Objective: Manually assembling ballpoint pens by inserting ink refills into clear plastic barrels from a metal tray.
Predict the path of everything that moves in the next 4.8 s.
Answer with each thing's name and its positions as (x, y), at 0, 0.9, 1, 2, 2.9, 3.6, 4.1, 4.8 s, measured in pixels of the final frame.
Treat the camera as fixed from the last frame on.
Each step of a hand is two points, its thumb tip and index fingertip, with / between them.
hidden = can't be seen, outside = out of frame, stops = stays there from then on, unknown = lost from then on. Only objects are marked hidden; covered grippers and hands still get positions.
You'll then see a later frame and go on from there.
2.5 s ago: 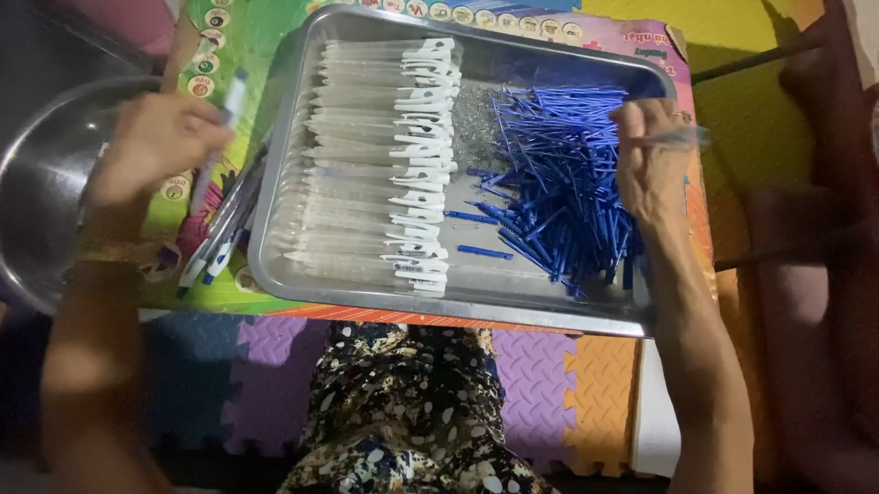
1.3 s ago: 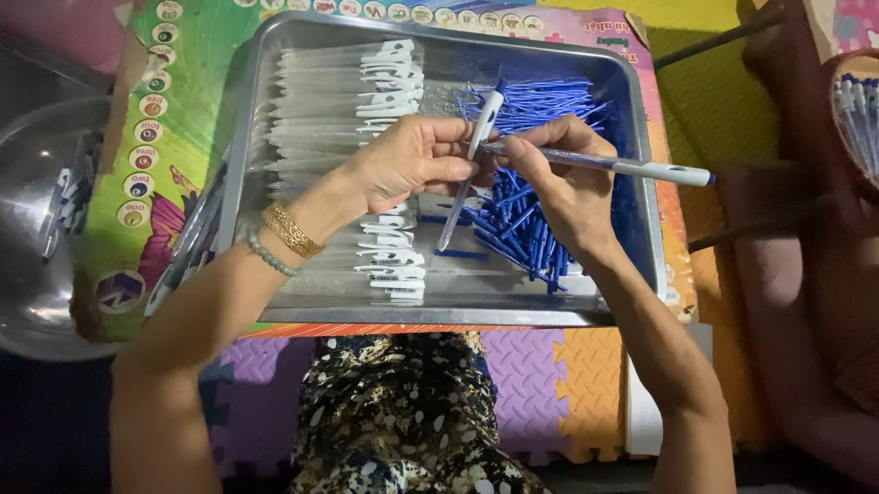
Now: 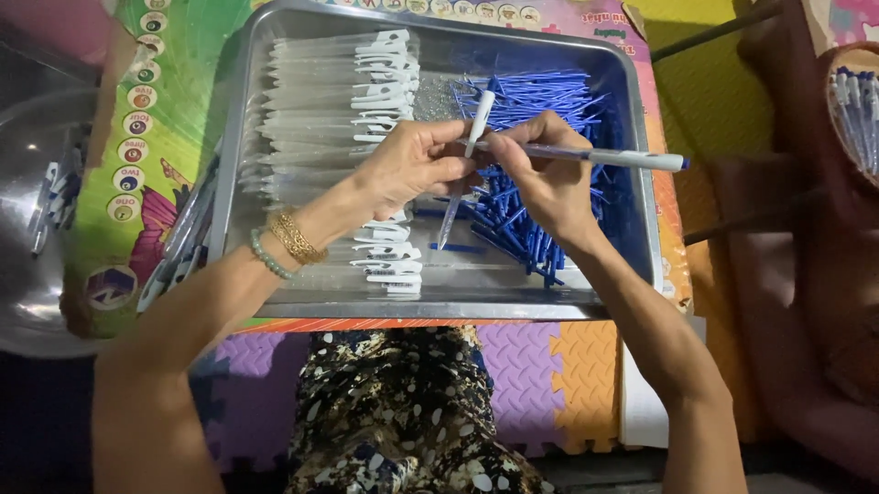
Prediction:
clear pen with white clip and blue button: (584, 155) (574, 112) (573, 111) (625, 108) (583, 98) (607, 89) (613, 103) (607, 96)
clear pen barrel with white clip: (466, 165) (461, 186) (460, 187) (455, 143) (487, 111) (469, 66) (401, 117) (354, 168)
left hand: (474, 165)/(483, 121) (473, 186)/(490, 149) (473, 187)/(490, 151) (464, 130)/(481, 138) (490, 83)/(475, 103) (473, 38)/(473, 39) (386, 91)/(392, 96) (349, 171)/(336, 182)
right hand: (489, 138)/(494, 145) (521, 114)/(500, 109) (515, 117)/(496, 128) (578, 132)/(558, 118) (541, 129)/(523, 134) (557, 132)/(549, 135) (576, 129)/(573, 123) (577, 116)/(568, 142)

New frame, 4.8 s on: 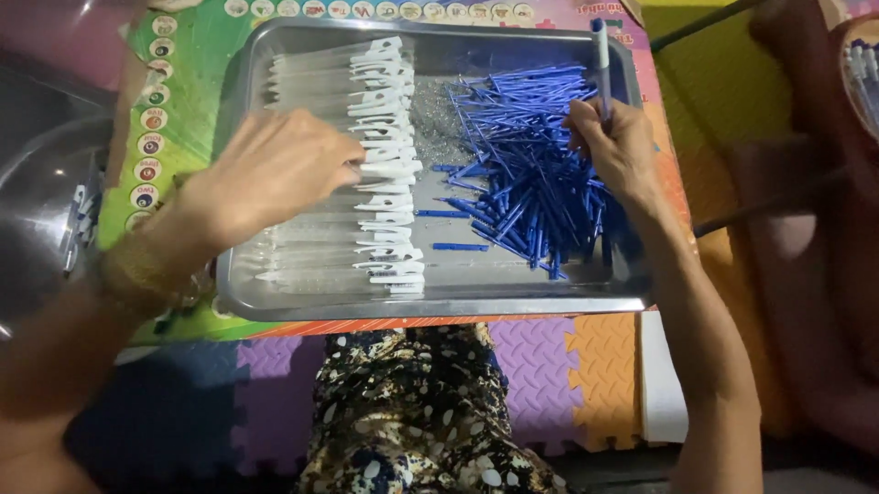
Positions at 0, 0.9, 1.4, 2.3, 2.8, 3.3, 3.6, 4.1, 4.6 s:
clear pen with white clip and blue button: (604, 85) (591, 91) (586, 102) (568, 77) (607, 45) (641, 63) (605, 109) (590, 117) (570, 145)
clear pen barrel with white clip: hidden hidden hidden (236, 67) (446, 121) (467, 150) (465, 147) (465, 149) (463, 157)
left hand: (345, 170)/(333, 182) (342, 224)/(358, 205) (207, 205)/(188, 172) (203, 38)/outside (360, 117)/(433, 69) (473, 157)/(487, 131) (473, 153)/(483, 119) (479, 159)/(486, 115) (482, 161)/(482, 122)
right hand: (575, 107)/(566, 134) (580, 102)/(583, 80) (572, 110)/(579, 110) (534, 108)/(515, 91) (546, 74)/(538, 90) (597, 49)/(548, 70) (503, 119)/(515, 115) (488, 125)/(505, 124) (474, 138)/(482, 134)

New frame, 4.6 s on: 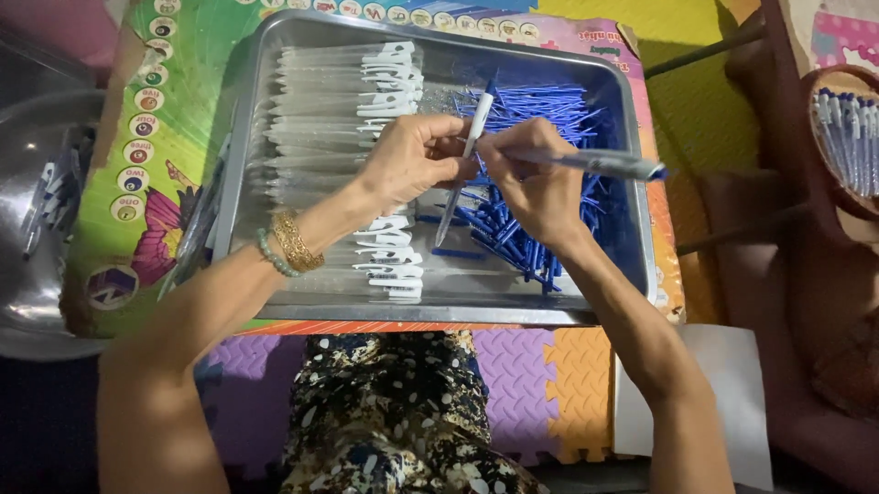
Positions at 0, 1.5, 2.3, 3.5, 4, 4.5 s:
clear pen with white clip and blue button: (570, 159) (677, 137) (582, 144) (592, 78) (593, 78) (585, 82)
clear pen barrel with white clip: (464, 165) (446, 206) (443, 207) (363, 130) hidden hidden
left hand: (483, 170)/(483, 132) (460, 212)/(492, 142) (456, 209)/(485, 147) (389, 139)/(390, 123) (342, 223)/(358, 193) (203, 205)/(199, 168)
right hand: (479, 147)/(487, 144) (654, 132)/(634, 148) (536, 168)/(526, 158) (589, 87)/(594, 72) (586, 83)/(591, 75) (581, 88)/(585, 81)

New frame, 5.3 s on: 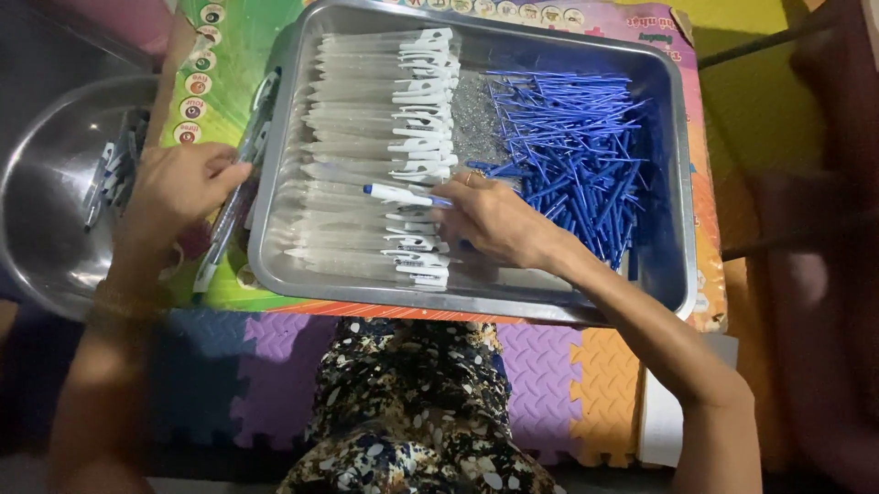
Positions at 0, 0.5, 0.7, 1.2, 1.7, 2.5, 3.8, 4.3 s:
clear pen with white clip and blue button: (439, 203) (448, 194) (456, 173) (623, 85) (641, 108) (627, 123) (657, 56) (768, 98)
clear pen barrel with white clip: (249, 140) (254, 139) (244, 126) (411, 91) (486, 128) (488, 150) (477, 202) (467, 174)
blue ink refill: hidden hidden hidden hidden hidden hidden (570, 116) (580, 168)
left hand: (241, 171)/(230, 166) (244, 162)/(240, 141) (239, 160)/(238, 140) (405, 122)/(417, 103) (489, 140)/(516, 100) (499, 154)/(515, 105) (489, 209)/(528, 149) (485, 175)/(508, 139)
right hand: (437, 218)/(434, 198) (439, 211)/(437, 198) (445, 197)/(445, 198) (587, 87)/(535, 113) (551, 108)/(564, 100) (527, 110)/(535, 108) (619, 53)/(602, 84) (739, 91)/(726, 107)

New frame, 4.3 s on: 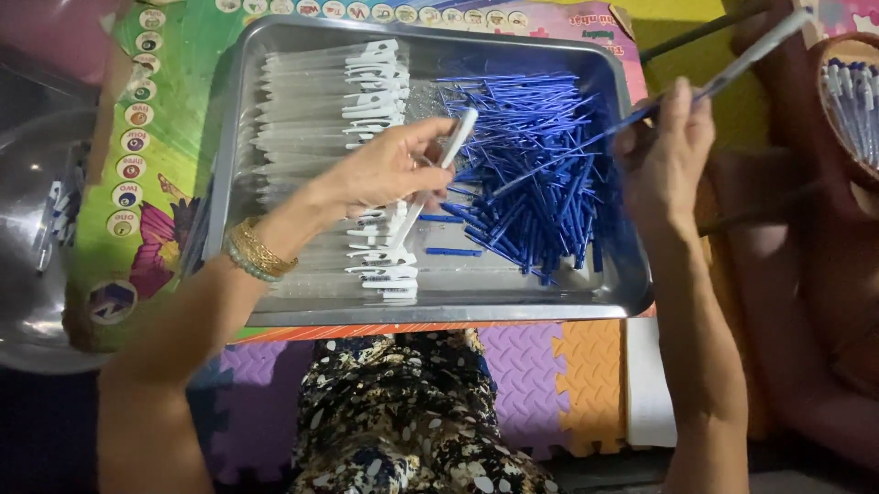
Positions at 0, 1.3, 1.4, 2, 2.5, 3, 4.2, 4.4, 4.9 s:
clear pen with white clip and blue button: (707, 91) (662, 69) (656, 72) (597, 72) (590, 76) (583, 83) (577, 77) (571, 110) (559, 138)
clear pen barrel with white clip: (433, 181) (433, 114) (427, 112) (335, 247) hidden hidden hidden hidden hidden
clear pen barrel with white clip: hidden hidden hidden hidden hidden hidden (438, 135) (438, 147) (440, 154)
left hand: (450, 181)/(470, 144) (441, 122)/(463, 89) (428, 123)/(455, 87) (332, 259)/(356, 242) (191, 205)/(199, 181) (192, 241)/(194, 204) (445, 158)/(452, 140) (446, 165)/(455, 104) (449, 160)/(448, 131)
right hand: (681, 85)/(671, 101) (622, 77)/(612, 86) (616, 74)/(598, 89) (582, 89)/(583, 68) (574, 92)/(575, 78) (570, 98)/(570, 82) (566, 82)/(507, 97) (503, 119)/(507, 114) (468, 141)/(486, 130)

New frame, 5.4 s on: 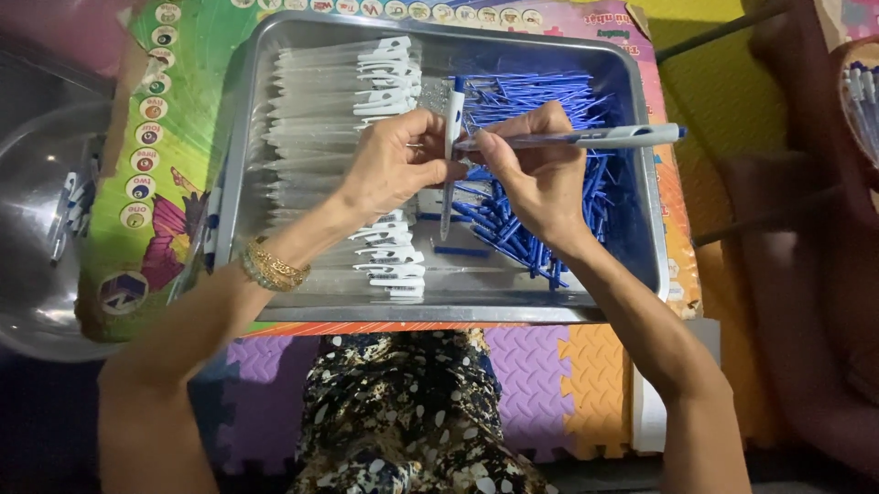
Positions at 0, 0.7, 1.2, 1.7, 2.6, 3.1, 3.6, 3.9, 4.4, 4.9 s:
clear pen with white clip and blue button: (570, 139) (589, 127) (568, 62) (598, 134) (563, 77) (596, 74) (590, 84) (583, 84) (575, 83) (579, 76)
clear pen barrel with white clip: (450, 159) (447, 170) (454, 207) (448, 184) (475, 86) (409, 53) (422, 71) (412, 61) (405, 99) (342, 187)
left hand: (463, 166)/(457, 141) (468, 179)/(465, 151) (465, 217)/(494, 137) (465, 199)/(488, 137) (481, 54)/(468, 72) (405, 46)/(400, 49) (413, 60)/(399, 81) (412, 70)/(422, 61) (410, 104)/(425, 87) (339, 204)/(355, 182)
right hand: (468, 146)/(486, 141) (529, 127)/(512, 121) (539, 82)/(521, 111) (579, 164)/(564, 154) (538, 109)/(533, 116) (579, 91)/(585, 94) (574, 96)/(585, 105) (568, 101)/(576, 104) (562, 105)/(571, 107) (567, 98)/(571, 103)

